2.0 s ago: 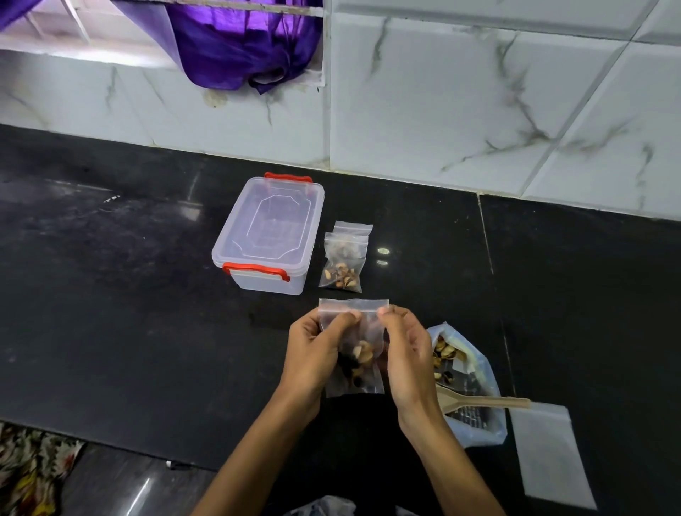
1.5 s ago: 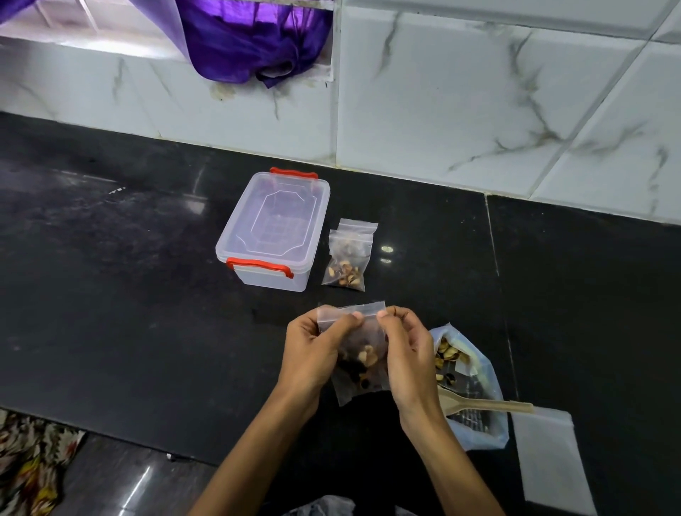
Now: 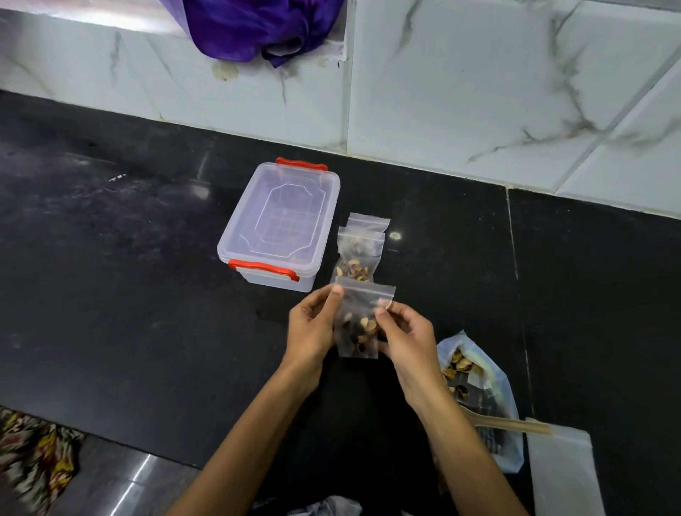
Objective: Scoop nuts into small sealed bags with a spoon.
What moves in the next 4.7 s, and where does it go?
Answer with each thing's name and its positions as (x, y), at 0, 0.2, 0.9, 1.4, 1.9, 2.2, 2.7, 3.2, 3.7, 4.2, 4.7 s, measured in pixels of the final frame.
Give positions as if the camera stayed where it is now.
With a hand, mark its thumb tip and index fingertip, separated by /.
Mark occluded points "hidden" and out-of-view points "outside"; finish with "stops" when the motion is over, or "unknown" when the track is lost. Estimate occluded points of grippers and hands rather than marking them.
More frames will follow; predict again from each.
small clear zip bag of nuts: (361, 318) (360, 293) (354, 287) stops
small clear zip bag: (565, 472) (565, 472) (565, 472) (565, 472) (565, 472) (565, 472) (571, 475) outside (412, 399) (390, 363) (374, 361)
left hand: (338, 289)/(349, 291) (349, 311)/(338, 293) (339, 304)/(337, 289) (350, 313)/(345, 291) (391, 332)/(394, 299) (404, 349)/(409, 315) (414, 362)/(417, 330) (402, 356)/(401, 321) (414, 404)/(387, 351) (367, 353)/(334, 310) (366, 354)/(376, 357)
right hand: (375, 307)/(371, 301) (374, 288)/(387, 279) (371, 297)/(379, 283) (383, 297)/(387, 283) (578, 397)/(603, 386) (589, 463)/(618, 460) (573, 467)/(596, 463) outside (431, 386)/(428, 372) (414, 364)/(409, 362) (371, 365)/(370, 373)

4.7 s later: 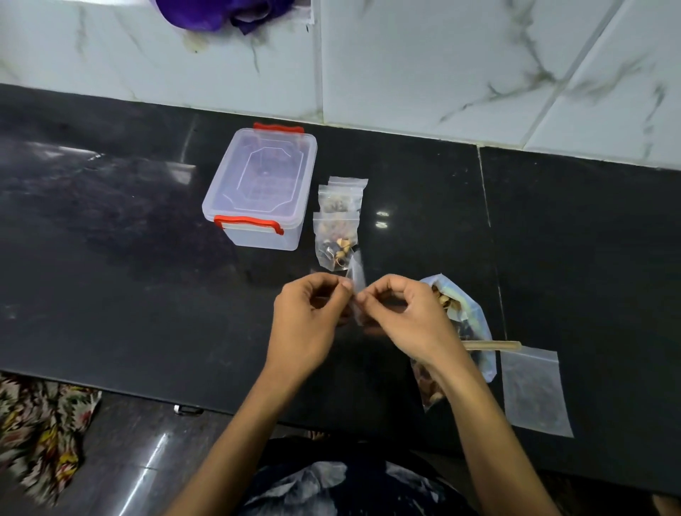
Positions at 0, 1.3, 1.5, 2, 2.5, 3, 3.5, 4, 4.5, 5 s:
small clear zip bag: (355, 287) (355, 290) (360, 295) (369, 311) (377, 308) (397, 312) (408, 303) (405, 306) stops
wooden spoon: (476, 345) (476, 345) (476, 345) (476, 345) (468, 344) (496, 330) (474, 323) (471, 327) (466, 314) (474, 316)
left hand: (348, 283)/(358, 286) (312, 268)/(324, 287) (318, 276)/(333, 293) (396, 345)/(390, 271) (400, 340)/(378, 274) (425, 335)/(407, 285) (434, 302)/(430, 286) (428, 298)/(424, 284) (428, 294)/(420, 283) (423, 289)/(418, 280)
right hand: (353, 293)/(353, 300) (364, 308)/(369, 270) (365, 315)/(375, 271) (372, 314)/(377, 306) (474, 341)/(471, 330) (499, 325)/(496, 329) (465, 321)/(465, 324) (470, 326)/(471, 327) (451, 322)/(454, 317) (476, 327)/(474, 317)

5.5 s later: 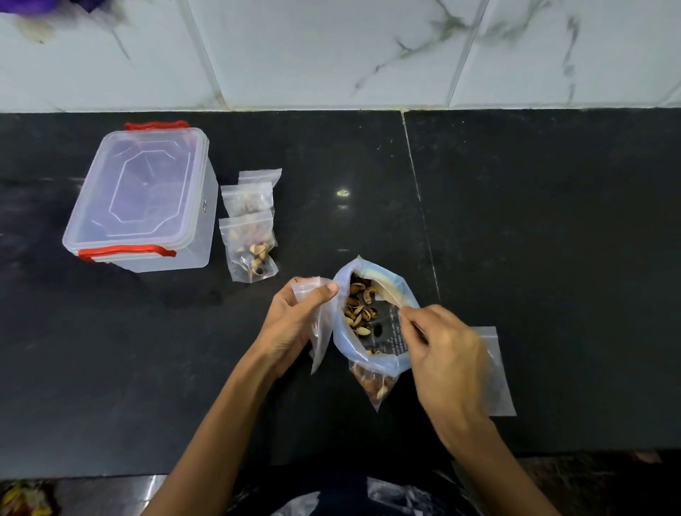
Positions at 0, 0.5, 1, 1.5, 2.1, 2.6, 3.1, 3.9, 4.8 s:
small clear zip bag: (319, 319) (314, 329) (327, 344) (306, 326) (319, 331) (313, 335) (321, 340) (322, 351) (316, 343)
wooden spoon: (402, 306) (409, 329) (402, 336) (416, 314) (364, 327) (419, 342) (394, 348) (397, 349) (418, 338)
left hand: (334, 291)/(333, 282) (333, 294)/(326, 291) (341, 303)/(348, 300) (351, 342)/(309, 283) (351, 344)/(315, 290) (346, 357)/(312, 304) (349, 357)/(339, 313) (350, 353)/(338, 316) (361, 348)/(328, 307)
right hand: (399, 329)/(399, 315) (411, 338)/(405, 328) (406, 331)/(403, 333) (430, 318)/(432, 311) (367, 339)/(371, 329) (417, 346)/(413, 347) (392, 345)/(393, 349) (395, 348)/(396, 353) (426, 338)/(430, 339)

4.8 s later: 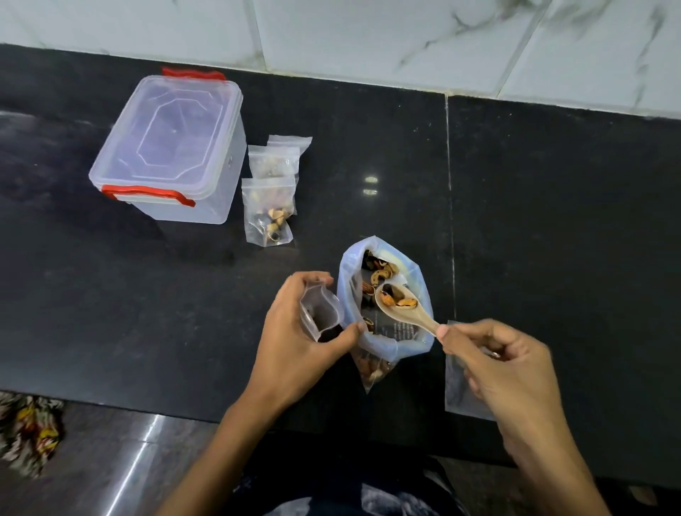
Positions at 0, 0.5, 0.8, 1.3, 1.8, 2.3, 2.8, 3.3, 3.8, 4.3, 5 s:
small clear zip bag: (321, 313) (322, 309) (310, 332) (333, 367) (292, 345) (283, 299) (271, 296) (285, 301) (337, 349) (318, 355) (317, 303)
wooden spoon: (428, 323) (365, 313) (432, 337) (406, 338) (421, 331) (349, 299) (281, 307) (355, 313) (405, 330) (434, 336) (338, 314)
left hand: (366, 325)/(339, 278) (369, 322)/(339, 273) (349, 325)/(331, 301) (360, 335)/(353, 327) (316, 323)/(312, 298) (322, 322)/(301, 274) (306, 320)/(287, 268) (315, 322)/(303, 280) (359, 326)/(359, 310) (354, 343)/(346, 315) (345, 320)/(332, 271)
right hand: (436, 326)/(440, 328) (369, 332)/(376, 333) (430, 342)/(430, 342) (407, 338)/(410, 339) (423, 333)/(427, 332) (357, 309)/(361, 309) (283, 316)/(288, 336) (371, 317)/(365, 324) (408, 331)/(411, 328) (439, 340)/(441, 340) (337, 327)/(341, 337)

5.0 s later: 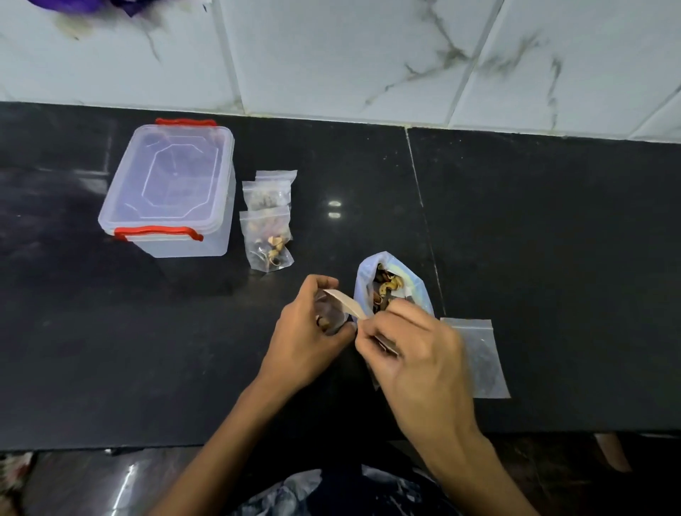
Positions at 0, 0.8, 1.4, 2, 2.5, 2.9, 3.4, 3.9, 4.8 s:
small clear zip bag: (331, 314) (291, 310) (249, 324) (257, 317) (256, 332) (267, 339) (268, 352) (255, 351) (260, 292)
wooden spoon: (361, 316) (424, 321) stops
left hand: (357, 326)/(341, 284) (290, 286)/(295, 287) (235, 283)/(252, 283) (225, 292)/(234, 292) (225, 297)/(237, 301) (241, 310)/(252, 306) (248, 313)/(253, 327) (240, 322)/(251, 328) (239, 289)/(244, 282)
right hand: (359, 329)/(366, 336) (372, 277)/(369, 262) (254, 276)/(248, 277) (270, 272)/(264, 273) (230, 300)/(248, 290) (248, 304)/(251, 299) (268, 304)/(257, 313) (256, 324)/(247, 324) (279, 264)/(267, 268)

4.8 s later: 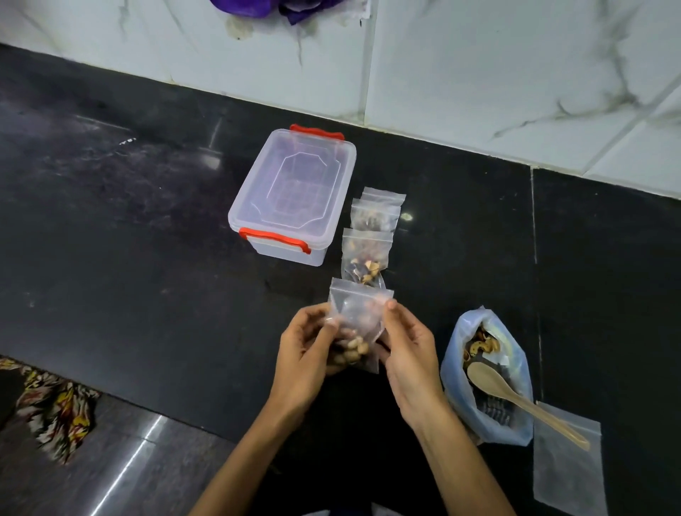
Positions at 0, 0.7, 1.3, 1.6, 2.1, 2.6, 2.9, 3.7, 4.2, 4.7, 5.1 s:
small clear zip bag: (356, 325) (360, 280) stops
small clear zip bag: (568, 462) (568, 462) (568, 462) (568, 462) (568, 462) (555, 454) (558, 452) (615, 391) (400, 340) (395, 315) (384, 311)
left hand: (337, 316)/(342, 308) (341, 291)/(345, 277) (338, 294)/(346, 281) (337, 293)/(341, 280) (402, 329)/(415, 312) (438, 364)/(451, 346) (434, 371)/(452, 357) (409, 370)/(420, 357) (416, 349)/(420, 359) (403, 335)/(400, 333) (408, 344)/(396, 338)
right hand: (382, 302)/(366, 299) (382, 288)/(392, 277) (379, 293)/(380, 285) (398, 302)/(385, 292) (523, 371)/(533, 368) (578, 450)/(589, 455) (586, 452)/(607, 448) (640, 411)/(642, 411) (403, 372)/(408, 370) (405, 324)/(405, 311) (400, 314)/(392, 318)

